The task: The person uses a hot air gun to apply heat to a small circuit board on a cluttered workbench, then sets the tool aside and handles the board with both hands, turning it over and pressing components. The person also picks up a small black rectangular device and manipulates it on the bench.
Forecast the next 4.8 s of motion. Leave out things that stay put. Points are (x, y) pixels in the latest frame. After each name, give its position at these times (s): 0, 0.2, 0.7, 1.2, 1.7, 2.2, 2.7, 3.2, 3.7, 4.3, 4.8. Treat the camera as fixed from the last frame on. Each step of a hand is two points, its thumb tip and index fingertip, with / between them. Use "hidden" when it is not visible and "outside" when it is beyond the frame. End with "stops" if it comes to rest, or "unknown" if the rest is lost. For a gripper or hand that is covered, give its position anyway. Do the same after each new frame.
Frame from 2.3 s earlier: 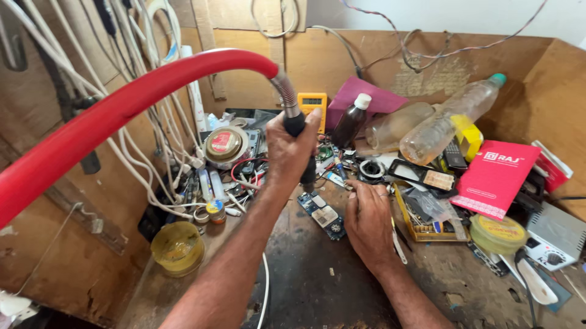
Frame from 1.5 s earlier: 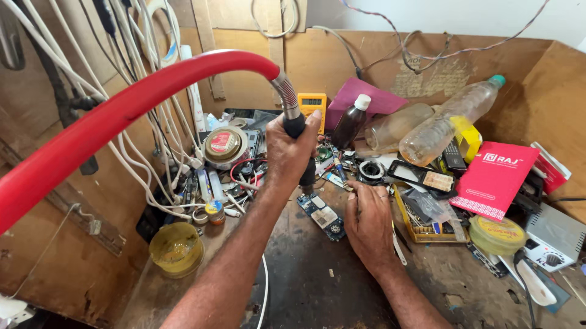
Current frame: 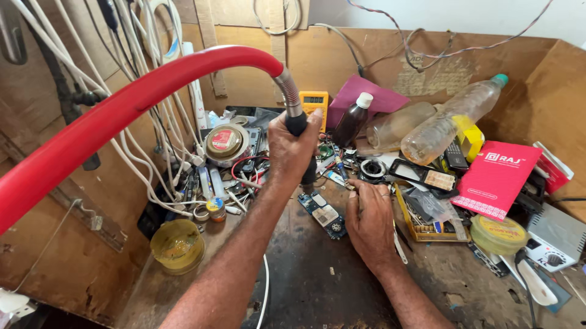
left hand: (321, 111)/(317, 127) (318, 109)/(316, 126) (318, 111)/(314, 128) (317, 110)/(314, 128) (315, 112)/(312, 130) (316, 110)/(313, 130) (318, 113)/(313, 133) (316, 106)/(311, 128) (309, 110)/(304, 131) (315, 115)/(312, 136) (325, 116)/(321, 137)
right hand: (353, 193)/(351, 182) (354, 193)/(352, 183) (355, 193)/(352, 183) (355, 193)/(353, 183) (354, 194)/(352, 182) (354, 193)/(351, 183) (353, 194)/(351, 182) (354, 195)/(351, 184) (344, 199)/(342, 193) stops

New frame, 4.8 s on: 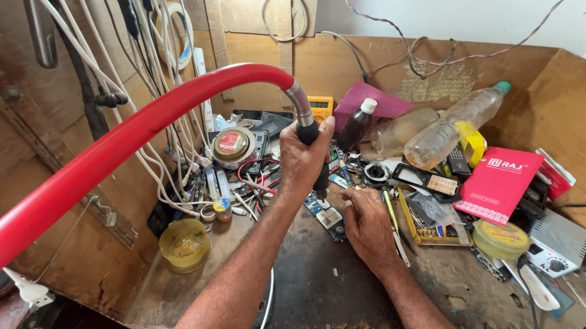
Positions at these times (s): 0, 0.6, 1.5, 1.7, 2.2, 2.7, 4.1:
hot air gun with black handle and red hose: (308, 132) (298, 130) (289, 130) (296, 129) stops
left hand: (332, 120)/(327, 141) (323, 117)/(318, 138) (313, 116)/(307, 140) (319, 117)/(315, 135) stops

